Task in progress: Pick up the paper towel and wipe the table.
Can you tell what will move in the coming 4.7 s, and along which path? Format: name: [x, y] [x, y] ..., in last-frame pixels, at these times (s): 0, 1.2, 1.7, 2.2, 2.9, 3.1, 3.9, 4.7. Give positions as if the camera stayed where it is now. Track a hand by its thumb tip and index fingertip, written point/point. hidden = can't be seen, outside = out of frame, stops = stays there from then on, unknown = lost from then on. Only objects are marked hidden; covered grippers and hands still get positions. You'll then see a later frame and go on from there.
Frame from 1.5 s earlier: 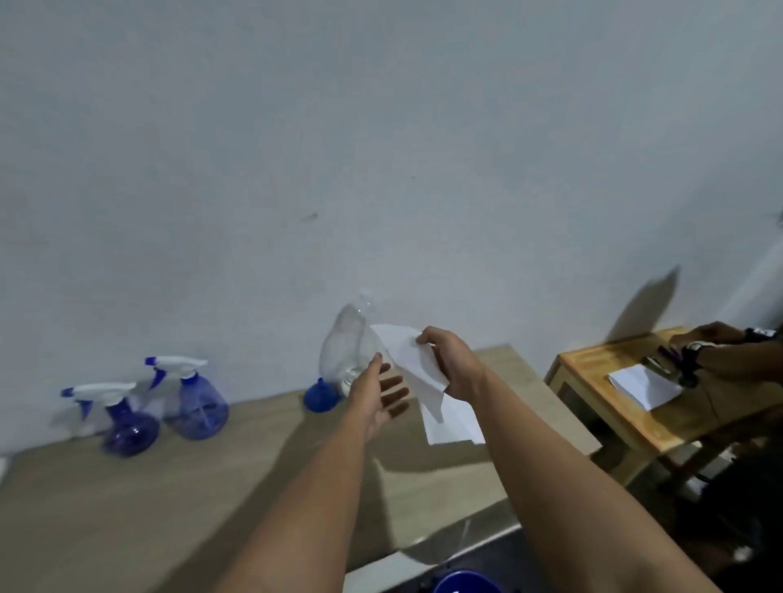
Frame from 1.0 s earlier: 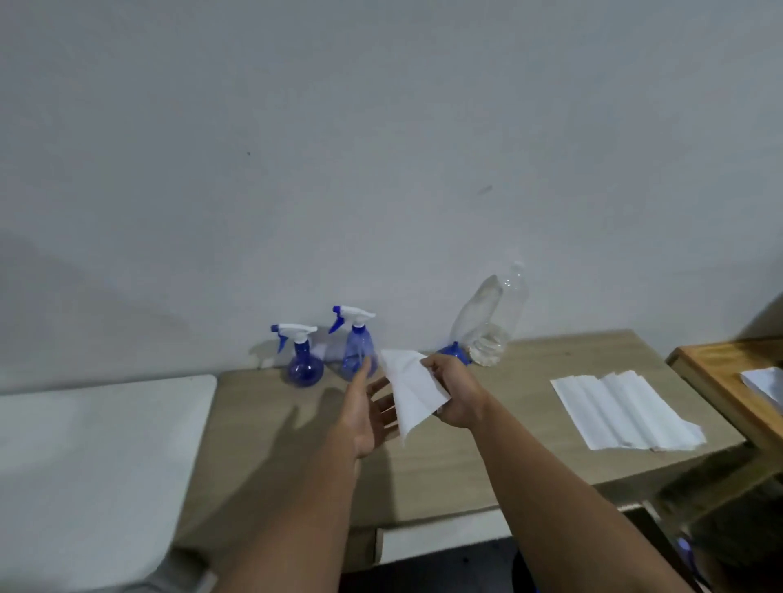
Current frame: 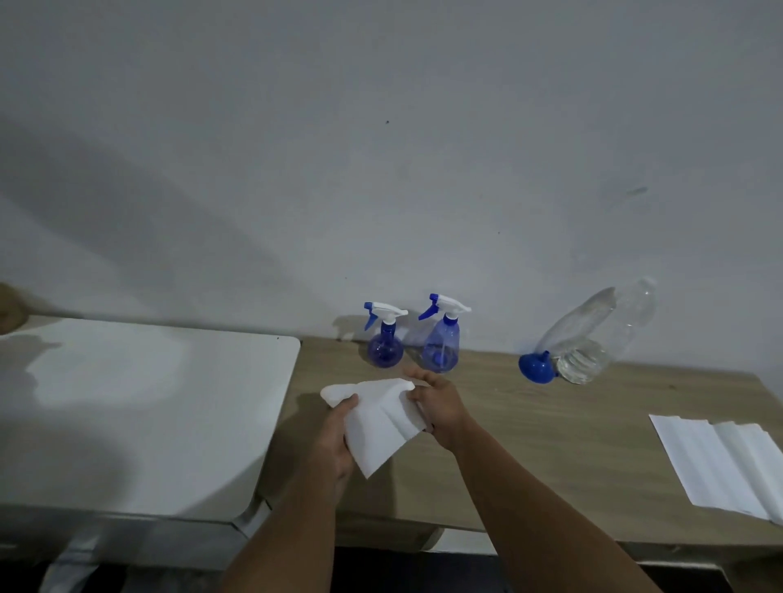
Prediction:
white paper towel: [377, 421] [350, 405] [350, 407] [381, 406] [461, 407] [488, 409] [579, 433] [500, 436]
left hand: [364, 397]/[365, 403] [322, 395]/[318, 375] [341, 407]/[328, 382] [376, 407]/[364, 382] [457, 413]/[447, 385] [483, 416]/[473, 388] [572, 443]/[558, 413] [500, 453]/[482, 422]
right hand: [411, 399]/[403, 378] [375, 409]/[387, 393] [356, 408]/[372, 380] [383, 411]/[401, 382] [465, 412]/[480, 388] [491, 413]/[506, 390] [587, 447]/[601, 426] [510, 457]/[514, 431]

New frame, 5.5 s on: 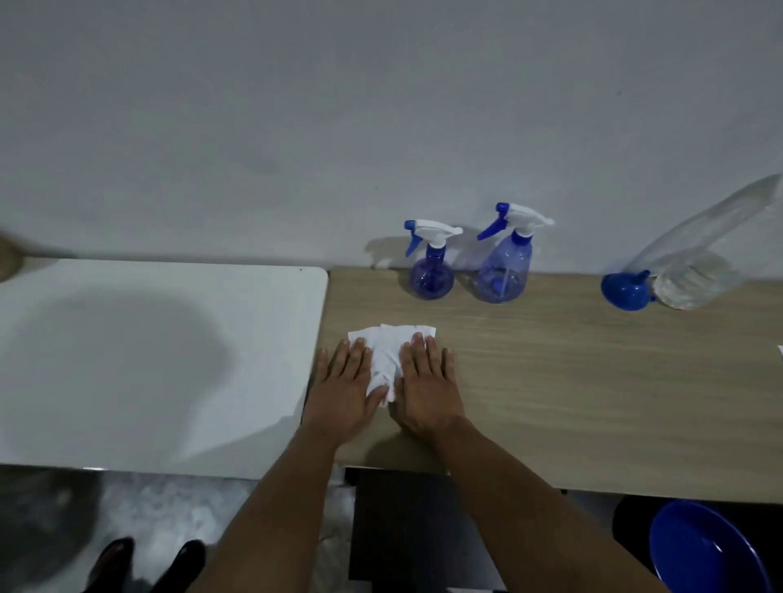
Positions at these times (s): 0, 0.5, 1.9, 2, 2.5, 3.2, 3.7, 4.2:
white paper towel: [387, 361] [363, 405] [435, 435] [452, 438] [570, 452] [686, 408] [749, 431] outside
left hand: [380, 385]/[363, 353] [345, 433]/[333, 394] [413, 457]/[405, 415] [434, 461]/[425, 418] [557, 477]/[536, 432] [689, 429]/[653, 387] [739, 451]/[711, 405] outside
right hand: [396, 383]/[408, 343] [375, 424]/[391, 382] [449, 457]/[467, 413] [465, 460]/[481, 417] [587, 479]/[596, 438] [701, 437]/[706, 397] [773, 458]/[777, 423] outside

